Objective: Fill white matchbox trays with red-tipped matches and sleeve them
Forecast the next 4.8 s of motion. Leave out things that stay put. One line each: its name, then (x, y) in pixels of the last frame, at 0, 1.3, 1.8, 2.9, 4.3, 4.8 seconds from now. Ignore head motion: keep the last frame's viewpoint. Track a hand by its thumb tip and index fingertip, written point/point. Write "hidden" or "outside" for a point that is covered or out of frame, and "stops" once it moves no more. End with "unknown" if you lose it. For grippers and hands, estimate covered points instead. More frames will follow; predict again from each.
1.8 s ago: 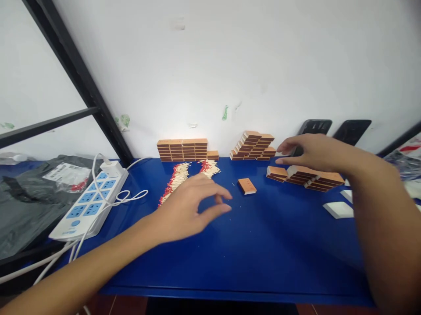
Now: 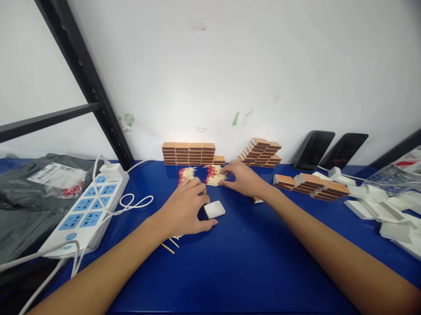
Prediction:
red-tipped match: hidden (216, 197) (224, 198) (218, 204) (220, 209) hidden
left hand: (217, 223)/(209, 208) (214, 218)/(207, 207) (216, 221)/(209, 210) (216, 219)/(209, 209) (218, 214)/(216, 203) (219, 212)/(214, 202)
right hand: (219, 181)/(222, 176) (221, 194)/(225, 198) (229, 193)/(230, 195) (226, 201)/(226, 205) (233, 183)/(235, 186) (225, 188)/(225, 189)

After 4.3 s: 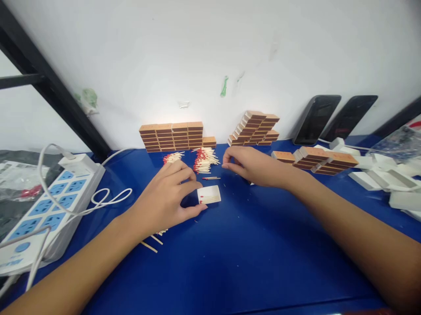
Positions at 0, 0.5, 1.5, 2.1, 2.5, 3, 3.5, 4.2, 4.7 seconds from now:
white matchbox tray: (209, 195) (208, 192) (204, 191) (204, 194) (205, 194) (205, 194) (201, 190) (203, 193) (205, 195)
red-tipped match: (211, 179) (211, 179) (211, 180) (205, 192) hidden hidden hidden hidden hidden
red-tipped match: hidden hidden hidden hidden hidden (205, 174) (211, 178) (203, 191) hidden
left hand: (206, 203)/(204, 190) (207, 200)/(201, 190) (205, 201)/(196, 191) (205, 202)/(198, 193) (204, 202)/(198, 194) (204, 203)/(198, 193) (201, 199)/(194, 191) (204, 201)/(197, 193) (204, 204)/(198, 195)
right hand: (224, 166)/(226, 169) (214, 173)/(215, 174) (218, 176)/(220, 180) (207, 188)/(209, 190) (207, 174)/(206, 175) (207, 172)/(207, 176) (217, 174)/(220, 178) (210, 189)/(210, 191) (206, 177)/(204, 177)

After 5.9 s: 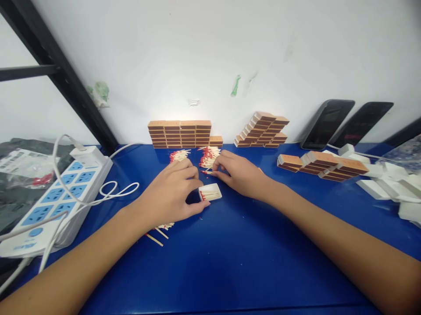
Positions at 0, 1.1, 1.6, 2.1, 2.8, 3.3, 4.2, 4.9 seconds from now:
red-tipped match: hidden (212, 178) (214, 179) (213, 178) (212, 176) (209, 183) (208, 188) hidden
right hand: (214, 172)/(215, 173) (216, 175)/(221, 179) (219, 177)/(223, 180) (220, 174)/(223, 179) (219, 174)/(221, 176) (218, 179)/(219, 183) (213, 181)/(214, 184) (214, 172)/(214, 175)

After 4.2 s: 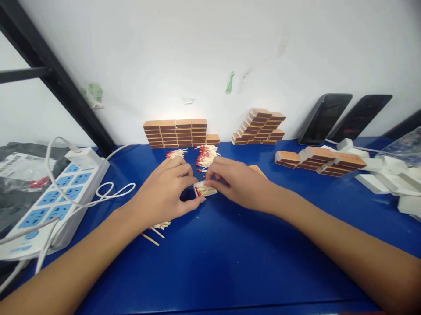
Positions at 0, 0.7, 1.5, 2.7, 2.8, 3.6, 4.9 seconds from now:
red-tipped match: hidden (207, 174) (203, 187) hidden hidden hidden hidden
red-tipped match: hidden hidden hidden (209, 175) (210, 175) (216, 178) (207, 184)
right hand: (209, 180)/(210, 183) (210, 171)/(211, 174) (212, 182)/(212, 188) (214, 172)/(217, 176) (215, 172)/(218, 177) (223, 174)/(226, 178) (213, 182)/(217, 186)

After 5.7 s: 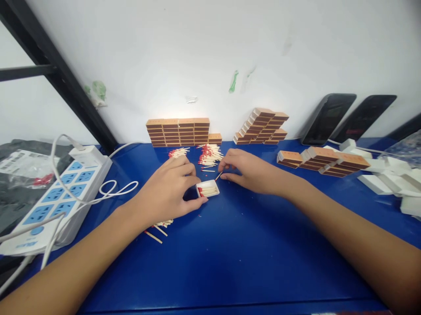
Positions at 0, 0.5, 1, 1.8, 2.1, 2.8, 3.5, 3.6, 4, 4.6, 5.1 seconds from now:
red-tipped match: (208, 171) (208, 171) (207, 173) (208, 170) (206, 171) (205, 184) hidden hidden hidden hidden hidden
right hand: (223, 175)/(222, 175) (213, 169)/(214, 172) (212, 168)/(214, 173) (213, 167)/(213, 171) (208, 170)/(213, 173) (213, 179)/(215, 186) (210, 170)/(211, 174) (213, 166)/(211, 167) stops

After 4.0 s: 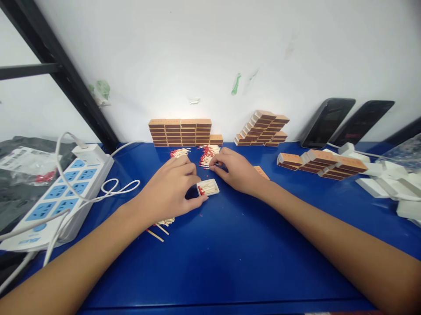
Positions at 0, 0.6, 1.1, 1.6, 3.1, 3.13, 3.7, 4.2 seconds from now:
red-tipped match: hidden hidden (207, 168) (213, 171) (212, 178) (212, 178) (210, 181) (209, 183)
right hand: (214, 166)/(212, 169) (213, 166)/(212, 168) (213, 166)/(213, 170) (219, 168)/(219, 171) (218, 188)/(225, 190) (218, 187)/(225, 189) (219, 183)/(223, 185) (218, 182)/(221, 184)

